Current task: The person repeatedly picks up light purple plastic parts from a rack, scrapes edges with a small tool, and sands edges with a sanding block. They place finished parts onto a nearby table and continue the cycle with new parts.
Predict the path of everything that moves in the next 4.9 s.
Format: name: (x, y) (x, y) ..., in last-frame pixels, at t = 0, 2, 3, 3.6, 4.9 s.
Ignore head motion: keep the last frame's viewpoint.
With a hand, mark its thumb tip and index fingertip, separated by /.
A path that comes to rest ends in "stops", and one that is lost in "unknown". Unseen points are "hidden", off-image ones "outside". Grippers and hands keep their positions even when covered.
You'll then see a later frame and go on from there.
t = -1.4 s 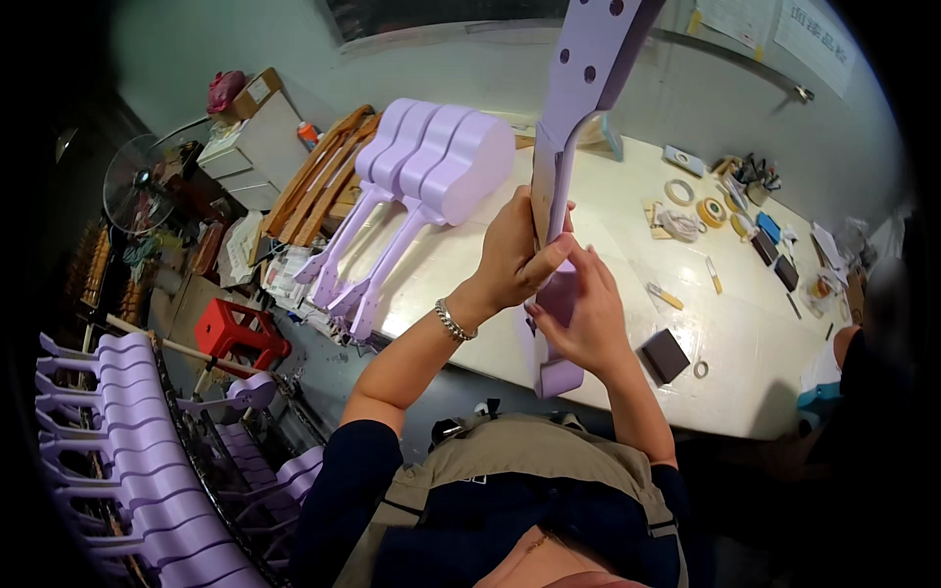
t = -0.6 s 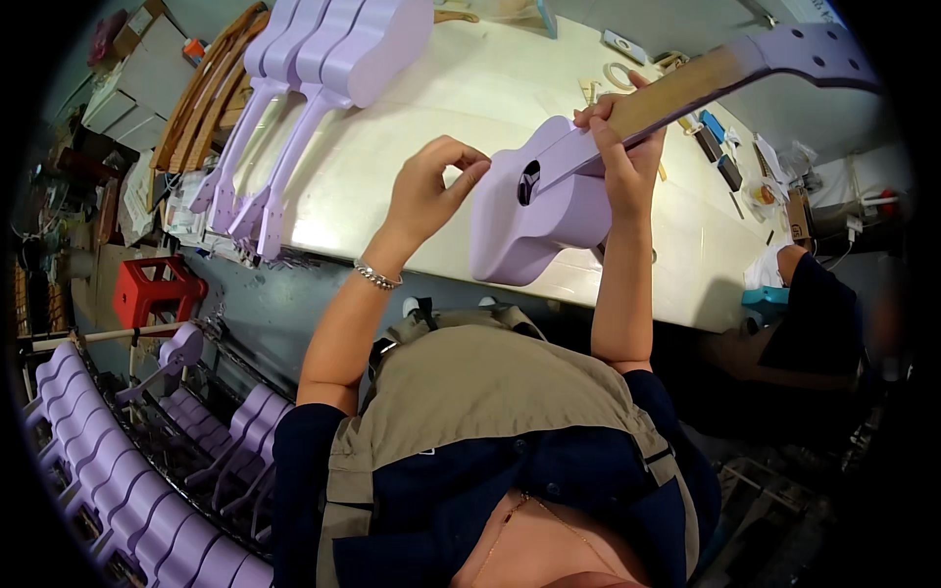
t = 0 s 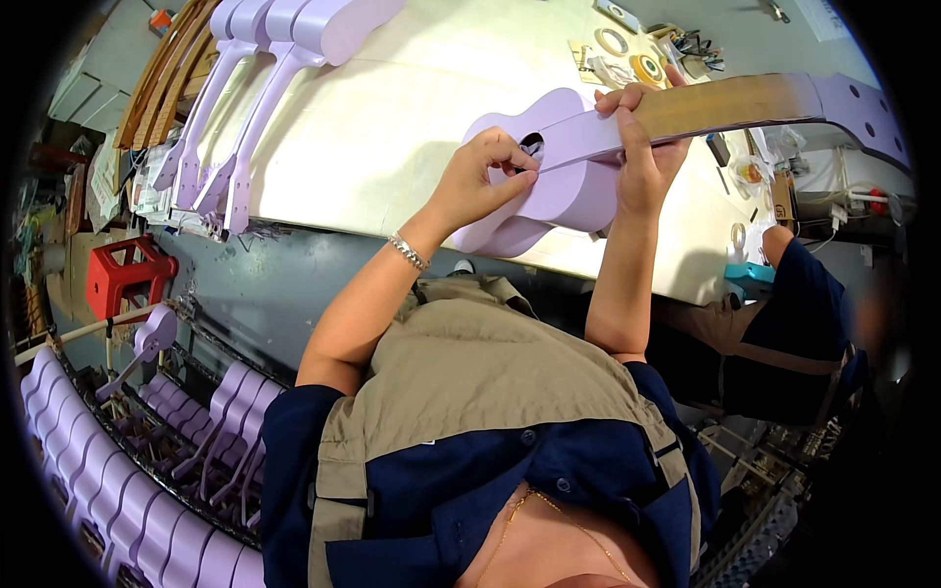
light purple ukulele: (570, 159) (507, 93) (490, 137) (546, 148) (518, 217)
purple masking tape strip: (566, 163) hidden (218, 214) (223, 214) hidden
right hand: (621, 107)/(665, 68) outside (516, 66)/(531, 22) (625, 71)/(641, 61) (598, 159)/(611, 158)

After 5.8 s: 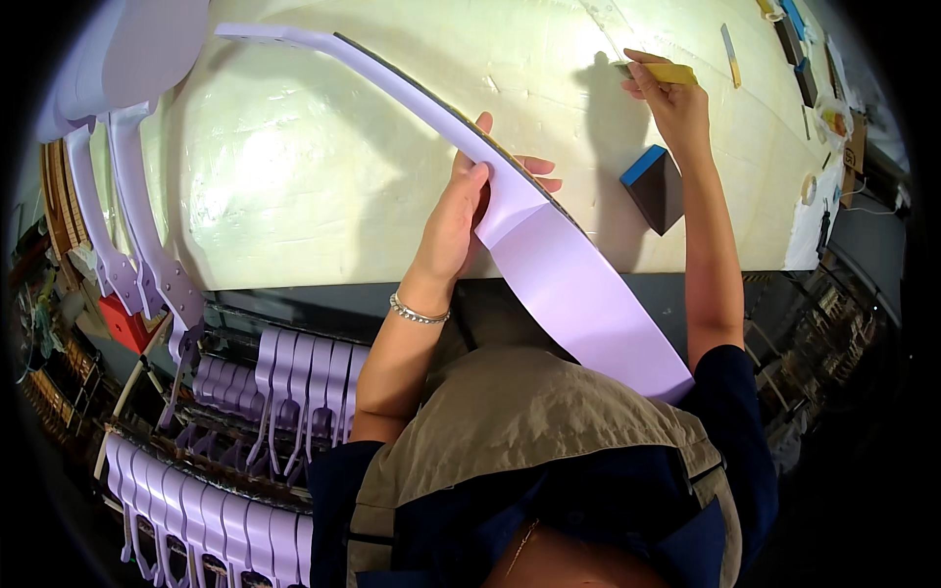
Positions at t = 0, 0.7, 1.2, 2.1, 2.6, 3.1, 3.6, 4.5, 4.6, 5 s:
light purple ukulele: (526, 228) (546, 236) (552, 234) (549, 235) (543, 234) (535, 223) (534, 232) (525, 231) stops
yellow-handled scraper knife: (659, 72) (478, 11) outside (543, 80) (565, 109) (601, 161) (627, 195) (586, 35) stops
black and blue sanding block: (653, 188) (653, 188) (653, 188) (653, 188) (653, 188) (653, 188) (653, 188) (622, 182) (608, 190) (599, 194)
left hand: (494, 167)/(485, 116) (548, 198)/(493, 122) (551, 201)/(501, 124) (551, 201)/(504, 126) (534, 187)/(506, 126) (452, 165)/(492, 122) (448, 171)/(485, 117) (484, 151)/(482, 123) (479, 150)/(482, 124) (474, 146)/(489, 122)
right hand: (634, 66)/(628, 61) (416, 50)/(411, 44) (359, 25)/(351, 22) (492, 101)/(487, 90) (516, 135)/(508, 126) (561, 180)/(553, 170) (584, 200)/(578, 195) (619, 202)/(614, 128) (607, 201)/(593, 135) (586, 207)/(580, 155)

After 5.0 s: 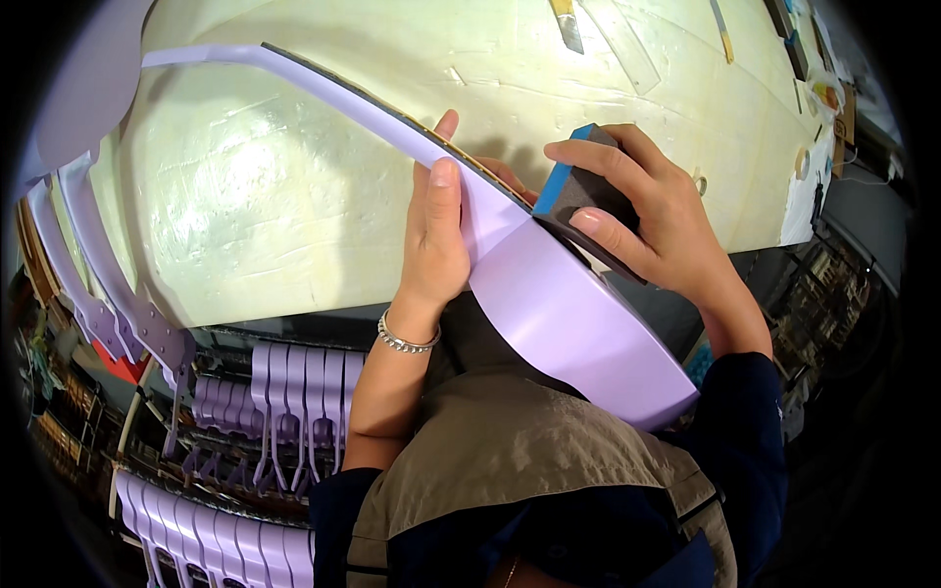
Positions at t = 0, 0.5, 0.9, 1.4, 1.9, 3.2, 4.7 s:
light purple ukulele: (507, 243) (514, 244) (520, 246) (530, 243) (543, 243) (534, 222) (476, 41)
black and blue sanding block: (588, 198) (578, 187) (571, 183) (497, 133) (322, 45) outside (649, 237)
left hand: (437, 156)/(456, 120) (440, 156)/(457, 121) (438, 158)/(459, 122) (435, 163)/(472, 131) (454, 173)/(483, 143) (526, 161)/(475, 103) outside
right hand: (575, 219)/(564, 155) (559, 210)/(556, 148) (553, 206)/(551, 142) (469, 130)/(467, 77) (297, 30)/outside outside (639, 235)/(644, 202)

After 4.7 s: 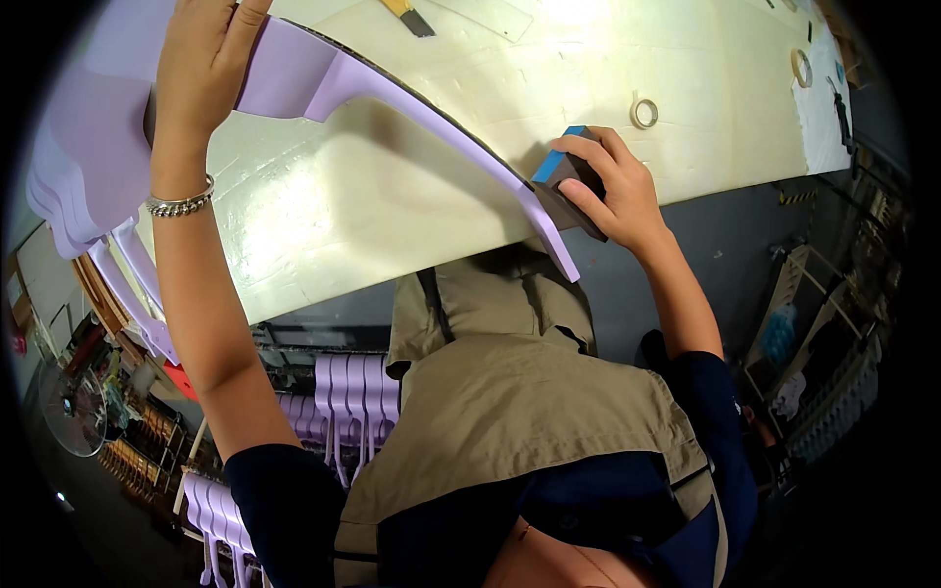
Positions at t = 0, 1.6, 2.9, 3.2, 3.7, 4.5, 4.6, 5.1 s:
light purple ukulele: (316, 81) (315, 80) (310, 83) (310, 83) (321, 85) (332, 84) stops
yellow-handled scraper knife: (403, 12) (403, 12) (403, 12) (414, 18) (395, 3) (347, 44) stops
black and blue sanding block: (570, 179) (394, 59) (574, 145) (581, 136) stops
left hand: outside outside (185, 48)/(176, 15) (408, 183)/(396, 165) (475, 156)/(449, 124) (496, 152)/(456, 112) stops
right hand: (562, 181)/(561, 146) (360, 39)/(384, 9) (563, 105)/(546, 93) (416, 23)/(416, 10) (410, 18)/(391, 8) (407, 48)/(369, 32) (413, 50)/(372, 31) (405, 47)/(368, 32)

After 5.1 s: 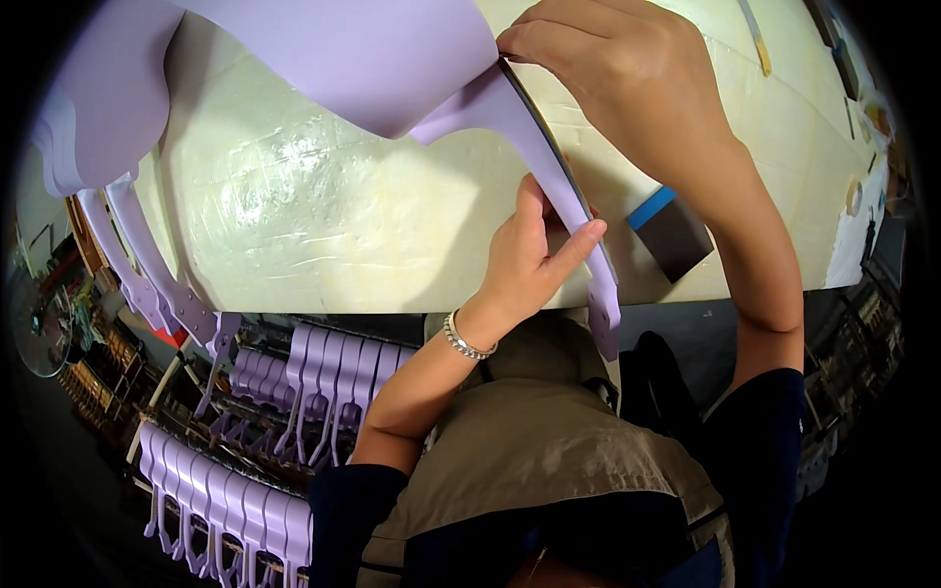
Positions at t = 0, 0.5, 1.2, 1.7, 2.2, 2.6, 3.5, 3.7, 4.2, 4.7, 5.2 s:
light purple ukulele: (445, 88) (450, 91) (454, 91) (450, 93) (451, 91) (453, 93) (461, 85) (436, 139) (265, 381) (266, 381) (261, 360)
yellow-handled scraper knife: (507, 56) (511, 64) (514, 66) (519, 79) (519, 68) (519, 68) (615, 119) stops
left hand: (596, 228)/(560, 160) (597, 230)/(561, 161) (601, 230)/(564, 169) (600, 230)/(562, 172) (597, 230)/(562, 162) (596, 230)/(564, 161) (545, 111)/(511, 68) (547, 209)/(487, 126) (351, 428)/(333, 428) (286, 371)/(272, 368) (248, 360)/(251, 366)
right hand: (570, 92)/(536, 53) (568, 87)/(538, 53) (579, 106)/(544, 60) (580, 103)/(548, 60) (577, 92)/(548, 60) (574, 83)/(549, 57) (570, 264)/(588, 199) (573, 301)/(576, 239) (418, 431)/(362, 372) (263, 401)/(270, 404) (265, 322)/(276, 319)

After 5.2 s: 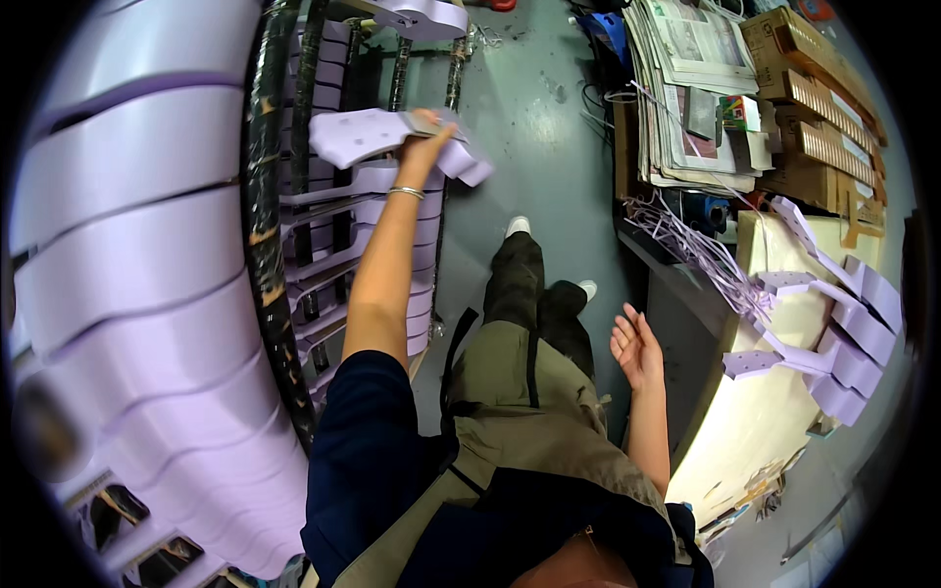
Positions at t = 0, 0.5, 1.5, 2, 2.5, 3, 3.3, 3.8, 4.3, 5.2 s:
light purple ukulele: (434, 144) (375, 145) (383, 148) (383, 148) (383, 148) hidden hidden hidden hidden hidden
light purple ukulele: (404, 15) (404, 15) (396, 14) (402, 22) (541, 182) (637, 431) (670, 444) (696, 423) (733, 420) (700, 449)
left hand: (449, 130)/(427, 125) (355, 129)/(344, 135) outside/(288, 11) (375, 8)/(371, 6) (549, 190)/(548, 176) (720, 507)/(707, 489) (727, 552)/(740, 524) (739, 508)/(758, 480) (763, 494)/(774, 466) (718, 567)/(752, 543)
right hand: (642, 315)/(623, 307) (629, 319)/(616, 315) (634, 343)/(622, 340) (621, 355)/(610, 349) (620, 386)/(610, 373) (623, 502)/(629, 471) (643, 510)/(652, 488) (675, 503)/(683, 476) (700, 518)/(709, 486) (691, 494)/(697, 472)

